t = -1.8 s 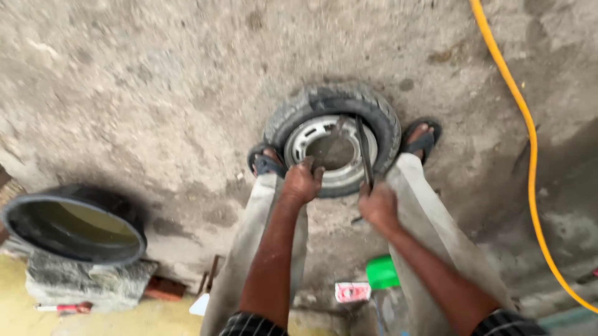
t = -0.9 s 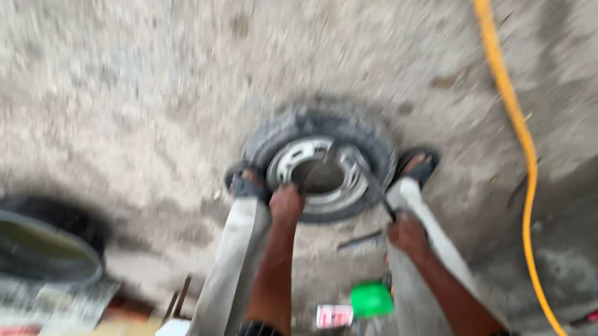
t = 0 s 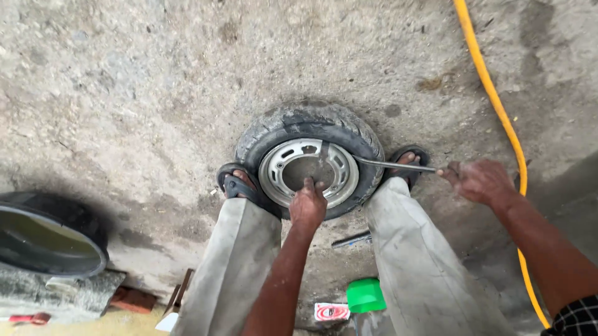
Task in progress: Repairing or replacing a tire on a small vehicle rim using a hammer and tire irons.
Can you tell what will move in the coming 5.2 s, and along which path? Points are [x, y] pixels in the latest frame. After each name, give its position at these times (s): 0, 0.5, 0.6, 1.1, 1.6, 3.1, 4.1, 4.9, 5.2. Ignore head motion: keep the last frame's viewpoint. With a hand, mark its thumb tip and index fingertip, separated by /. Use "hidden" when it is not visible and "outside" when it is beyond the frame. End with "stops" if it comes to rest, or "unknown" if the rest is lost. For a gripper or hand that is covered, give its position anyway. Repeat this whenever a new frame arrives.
flat dark tire iron: [320, 166] [315, 164] [316, 167] [319, 168] [320, 160] [327, 153] [283, 177] stops
long shiny chrome tire lever: [400, 166] [397, 152] [397, 156] [404, 195] [382, 198] [403, 201] [521, 276] [372, 261] [362, 259]
left hand: [319, 183]/[312, 184] [321, 180]/[311, 179] [322, 172]/[312, 167] [317, 184]/[307, 172] [314, 174]/[306, 164] [326, 179]/[315, 168] outside/[290, 327] [249, 316]/[245, 302] [259, 309]/[262, 298]
right hand: [439, 173]/[451, 174] [429, 156]/[448, 157] [424, 155]/[446, 160] [423, 220]/[432, 235] [395, 230]/[396, 240] [407, 251]/[414, 238] [534, 326]/[541, 323] [393, 317]/[409, 310] [393, 300]/[410, 300]

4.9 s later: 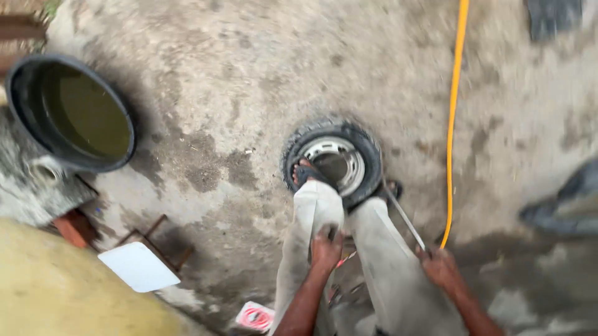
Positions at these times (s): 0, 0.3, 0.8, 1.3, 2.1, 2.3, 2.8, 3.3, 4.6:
long shiny chrome tire lever: [406, 219] [396, 219] [376, 202] [378, 209] [368, 237] [357, 229] [348, 214] [371, 232] [375, 249]
left hand: [343, 232]/[334, 226] [346, 230]/[338, 229] [385, 197]/[367, 202] [388, 205]/[373, 207] [373, 218]/[370, 220] [370, 219]/[364, 222] [359, 202]/[352, 199] [373, 228]/[368, 232] [369, 237]/[367, 237]
right hand: [417, 249]/[422, 250] [416, 241]/[422, 245] [399, 222]/[403, 224] [401, 229]/[407, 232] [374, 238]/[368, 244] [349, 237]/[337, 236] [335, 228]/[330, 231] [373, 258]/[374, 261] [388, 253]/[384, 270]

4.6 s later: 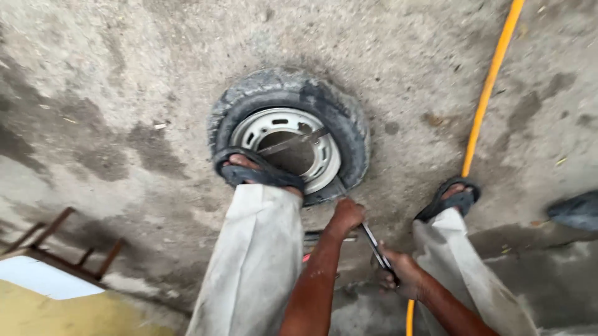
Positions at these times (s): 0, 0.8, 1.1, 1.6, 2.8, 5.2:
long shiny chrome tire lever: [366, 231] [347, 212] [355, 196] [352, 184] hidden hidden
left hand: [361, 212]/[358, 211] [359, 211]/[348, 213] [365, 194]/[350, 198] [362, 188]/[341, 187] [337, 189]/[327, 184] outside
right hand: [380, 240]/[377, 266] [341, 228]/[332, 236] [378, 227]/[375, 236] [376, 210]/[381, 226] [309, 207]/[299, 211] outside

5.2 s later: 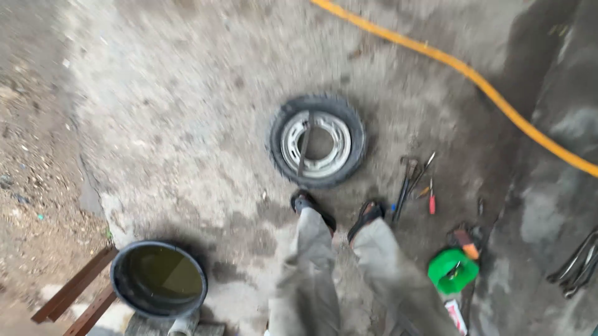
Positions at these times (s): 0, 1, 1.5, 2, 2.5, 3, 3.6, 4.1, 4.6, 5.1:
small black tire on silver rim: [317, 141] [298, 148] [292, 144] [274, 130] [278, 135] [278, 135] [278, 135] [291, 133] [295, 136] [292, 138]
long shiny chrome tire lever: hidden [372, 160] [362, 163] [342, 165] [343, 171] [345, 175] [342, 172] [341, 176] [325, 172] [309, 150]
left hand: [302, 312]/[293, 300] [320, 161]/[312, 157] [313, 163]/[304, 161] [294, 150]/[286, 146] [351, 166]/[345, 155] [352, 172]/[349, 161] [338, 150]/[337, 147] [270, 120]/[238, 105] [268, 124]/[243, 113] [267, 128]/[241, 116]
right hand: [425, 305]/[440, 308] [394, 167]/[399, 162] [381, 174]/[390, 170] [358, 179]/[365, 174] [357, 181]/[367, 178] [358, 186]/[363, 190] [357, 182]/[353, 180] [357, 195]/[351, 189] [318, 187]/[315, 187] [295, 147]/[295, 142]

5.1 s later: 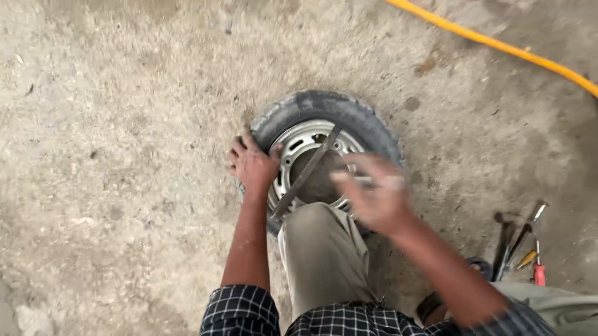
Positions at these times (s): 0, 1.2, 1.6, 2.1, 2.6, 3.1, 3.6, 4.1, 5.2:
small black tire on silver rim: [320, 165] [313, 158] [313, 158] [324, 164] [324, 156] [327, 153] [312, 161] [303, 149] [308, 148]
long shiny chrome tire lever: [372, 182] [392, 237] [394, 238] [411, 253] [402, 236] [327, 166] [499, 224] [507, 215] [436, 189]
left hand: [282, 147]/[242, 127] [422, 215]/[409, 188] [421, 209]/[412, 190] [282, 140]/[234, 126] [288, 152]/[237, 128] [282, 148]/[237, 124] [276, 140]/[228, 126] [256, 155]/[213, 163] [429, 189]/[429, 173]
right hand: [343, 175]/[343, 165] [414, 263]/[412, 272] [417, 264]/[416, 271] [428, 292]/[422, 265] [386, 252]/[386, 248] [268, 145]/[277, 141] [503, 186]/[490, 194] [581, 199]/[541, 197] [492, 206]/[489, 194]

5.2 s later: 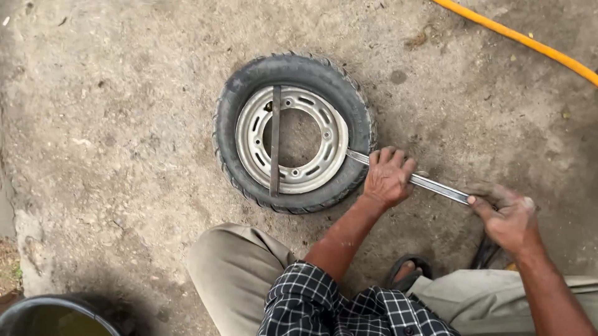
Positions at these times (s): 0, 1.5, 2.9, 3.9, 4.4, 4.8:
small black tire on silver rim: [294, 133] [315, 134] [307, 124] [281, 118] stops
flat dark tire iron: [275, 141] [275, 141] [275, 141] [269, 112] [212, 152] [413, 77]
long shiny chrome tire lever: [418, 180] [412, 182] [314, 148] [411, 164] [419, 145] [432, 155]
left hand: [411, 180]/[411, 164] [363, 175]/[339, 134] [349, 163]/[323, 144] [299, 141]/[269, 122] [227, 158]/[229, 146] [389, 119]/[383, 106]
right hand: [471, 198]/[469, 186] [443, 206]/[436, 197] [230, 153]/[232, 145] [421, 127]/[414, 139] [442, 106]/[429, 110] [444, 112]/[445, 123]

